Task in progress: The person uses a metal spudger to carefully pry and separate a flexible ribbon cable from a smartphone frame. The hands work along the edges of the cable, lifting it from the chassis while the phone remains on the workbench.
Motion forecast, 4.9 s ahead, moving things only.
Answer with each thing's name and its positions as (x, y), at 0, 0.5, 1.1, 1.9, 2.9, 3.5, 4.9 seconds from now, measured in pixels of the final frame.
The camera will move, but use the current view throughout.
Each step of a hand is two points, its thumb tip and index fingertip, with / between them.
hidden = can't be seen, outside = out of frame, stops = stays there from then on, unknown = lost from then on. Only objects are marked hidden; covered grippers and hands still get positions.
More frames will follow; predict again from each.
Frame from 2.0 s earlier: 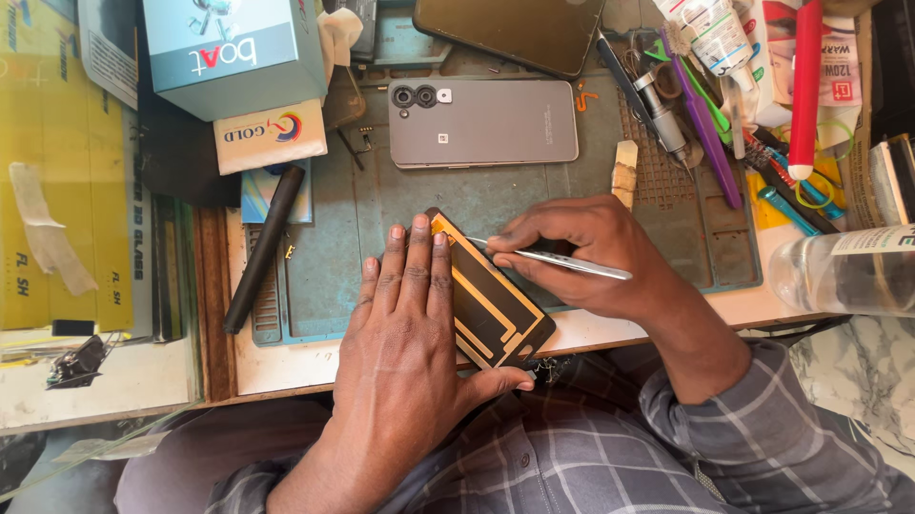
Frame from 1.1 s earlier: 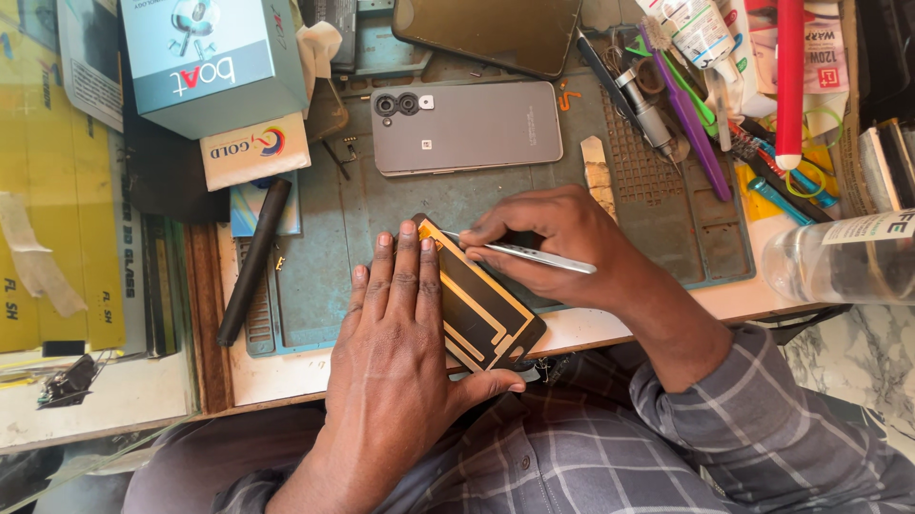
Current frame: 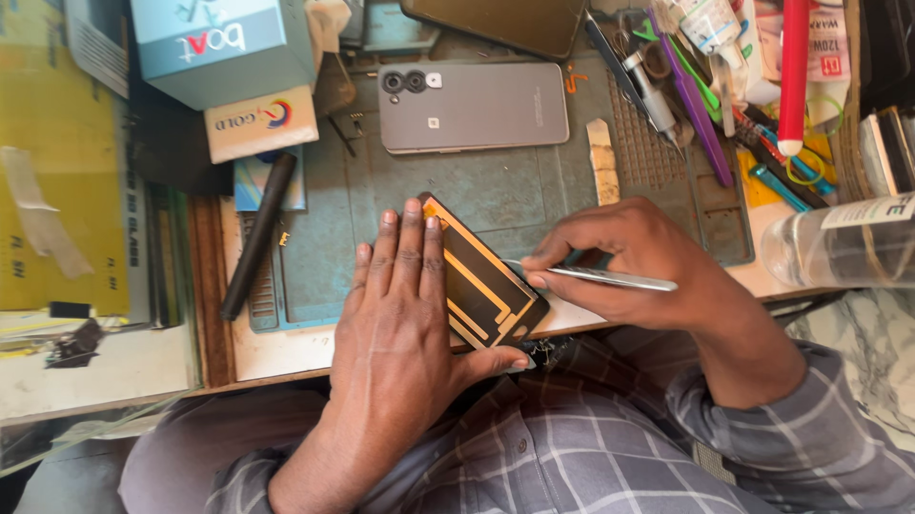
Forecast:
metal tweezers: (595, 274) (645, 314) (655, 305) (660, 314) (638, 303) stops
black phone display panel with copper strips: (473, 281) (469, 278) (474, 244) (490, 228) (484, 217) stops
left hand: (522, 369)/(419, 219) (519, 366)/(413, 214) (496, 303)/(406, 184) (440, 265)/(426, 205) (452, 260)/(419, 198) stops
right hand: (539, 283)/(540, 272) (586, 315)/(591, 303) (605, 302)/(611, 282) (607, 307)/(613, 291) (587, 295)/(595, 284) (580, 292)/(591, 284) (576, 288)/(591, 284)

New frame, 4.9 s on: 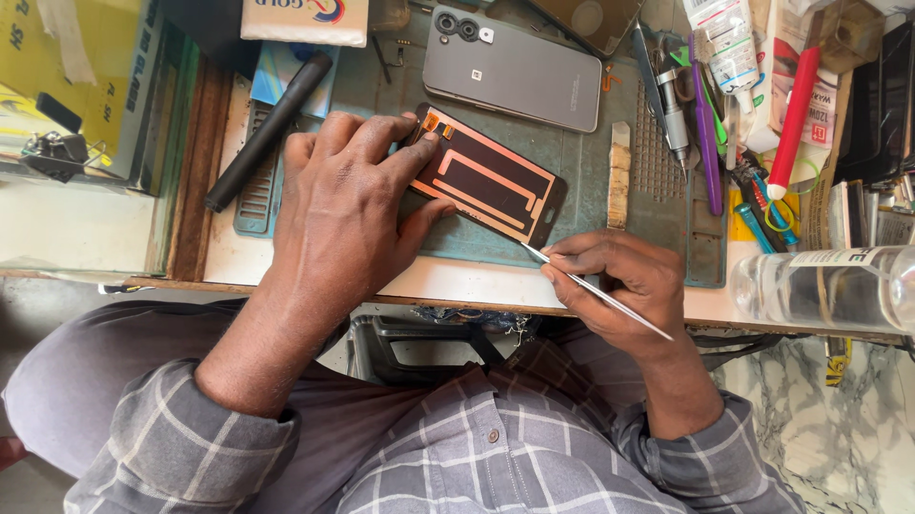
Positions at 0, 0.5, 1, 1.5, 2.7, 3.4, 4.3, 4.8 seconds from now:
metal tweezers: (596, 291) (559, 272) (569, 263) (569, 261) (546, 258) (574, 256) (560, 252) (553, 252)
left hand: (445, 210)/(433, 140) (408, 176)/(431, 140) (409, 177)/(432, 141) (414, 174)/(433, 139) (412, 176)/(433, 139) (406, 179)/(420, 134) stops
right hand: (549, 271)/(564, 269) (511, 257)/(520, 248) (518, 251)/(529, 244) (517, 250)/(528, 244) (497, 246)/(510, 237) (518, 239)/(528, 233) (501, 237)/(510, 232) (499, 237)/(510, 233)

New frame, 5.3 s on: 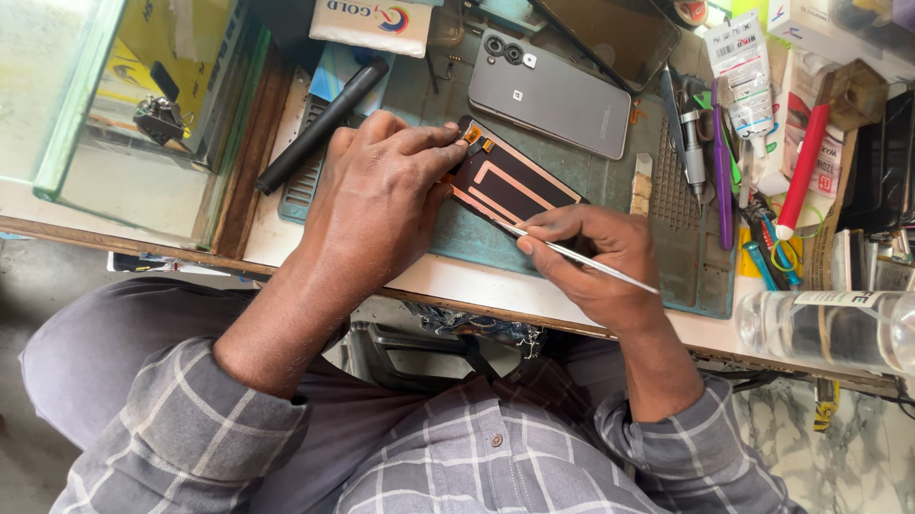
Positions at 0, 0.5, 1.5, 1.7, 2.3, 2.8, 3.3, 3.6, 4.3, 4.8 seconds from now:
metal tweezers: (579, 257) (578, 256) (564, 269) (564, 273) (563, 273) (591, 267) (584, 276) (592, 277) (586, 277) (584, 274)

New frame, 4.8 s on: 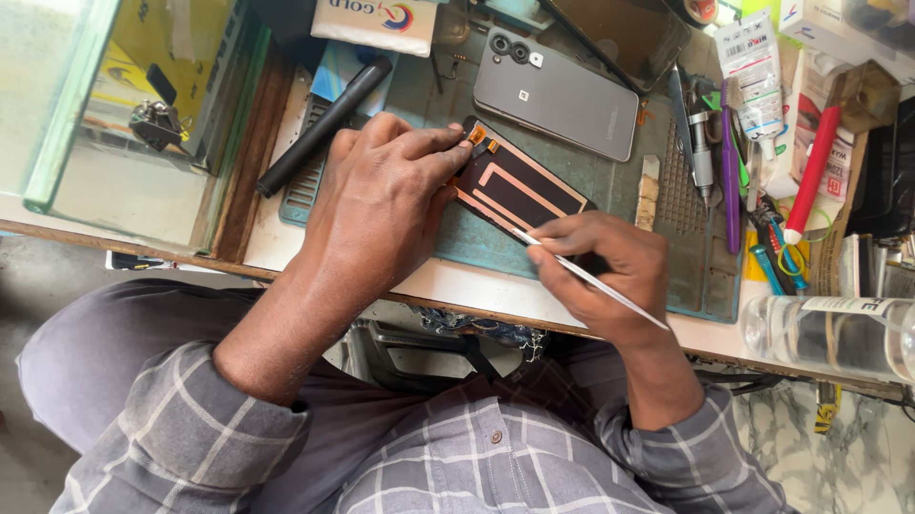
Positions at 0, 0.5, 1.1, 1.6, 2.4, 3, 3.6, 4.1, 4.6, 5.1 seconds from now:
metal tweezers: (590, 278) (603, 280) (602, 277) (604, 296) (601, 256) (604, 257) (601, 264) (592, 261) (580, 262) (580, 265)
left hand: (452, 183)/(466, 146) (449, 187)/(469, 147) (452, 187)/(468, 145) (508, 271)/(506, 262) (463, 203)/(455, 167) (457, 206)/(454, 166) (458, 204)/(448, 171) stops
right hand: (534, 250)/(547, 250) (546, 250)/(563, 254) (547, 249)/(562, 251) (546, 289)/(561, 274) (549, 243)/(552, 222) (551, 251)/(555, 238) (546, 254)/(551, 242) (540, 252)/(546, 237) (531, 251)/(534, 237) (529, 253)/(537, 237)

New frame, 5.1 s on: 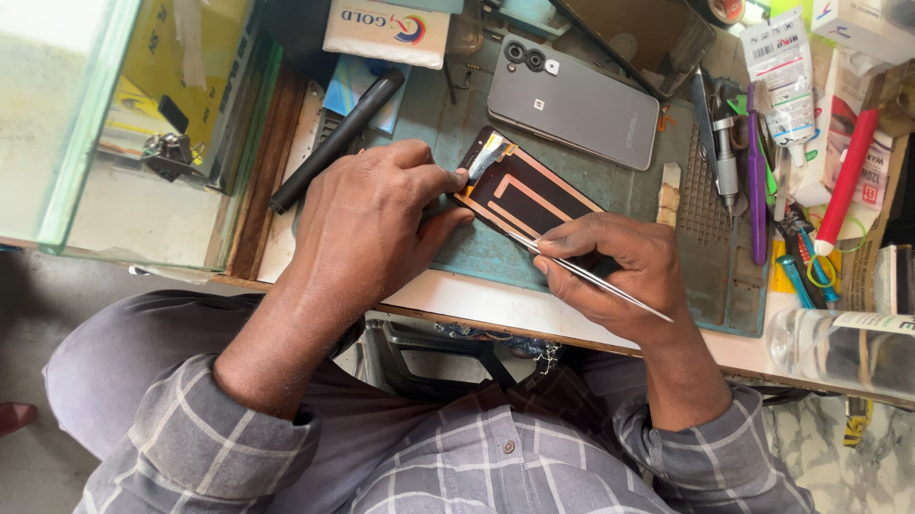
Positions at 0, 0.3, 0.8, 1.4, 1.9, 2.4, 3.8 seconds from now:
metal tweezers: (592, 278) (580, 282) (583, 281) (580, 281) (574, 283) (568, 290) (580, 277)
right hand: (540, 266)/(548, 249) (532, 262)/(538, 250) (532, 264)/(542, 253) (533, 265)/(542, 252) (529, 267)/(538, 255) (522, 265)/(532, 253) (530, 259)/(540, 249)

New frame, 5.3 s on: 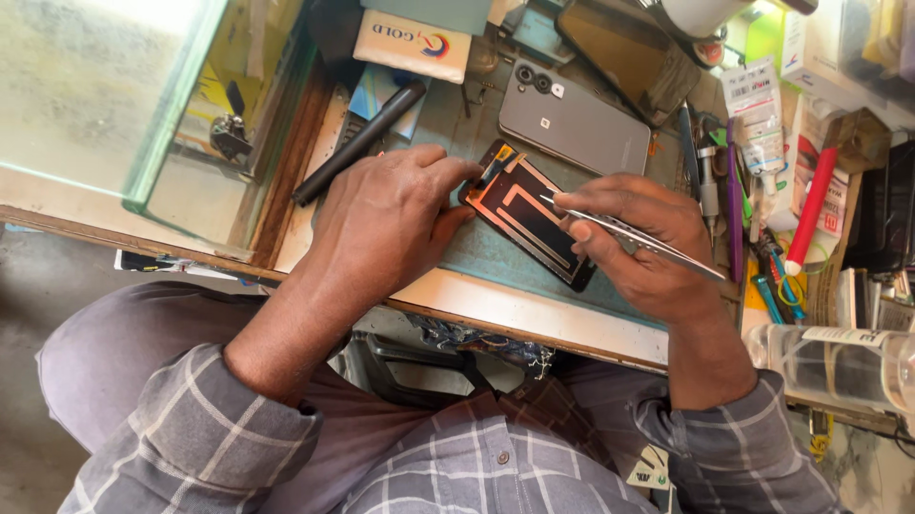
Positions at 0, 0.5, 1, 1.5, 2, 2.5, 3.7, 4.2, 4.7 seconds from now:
metal tweezers: (633, 236) (607, 232) (599, 289) (595, 304) (573, 296) (557, 292) (568, 299) (557, 297) (555, 293)
right hand: (578, 224)/(566, 201) (559, 236)/(551, 214) (551, 276)/(560, 253) (545, 278)/(553, 272) (526, 269)/(533, 260) (513, 257)/(519, 256) (515, 256)/(529, 254) (512, 265)/(516, 260) (509, 257)/(515, 253)

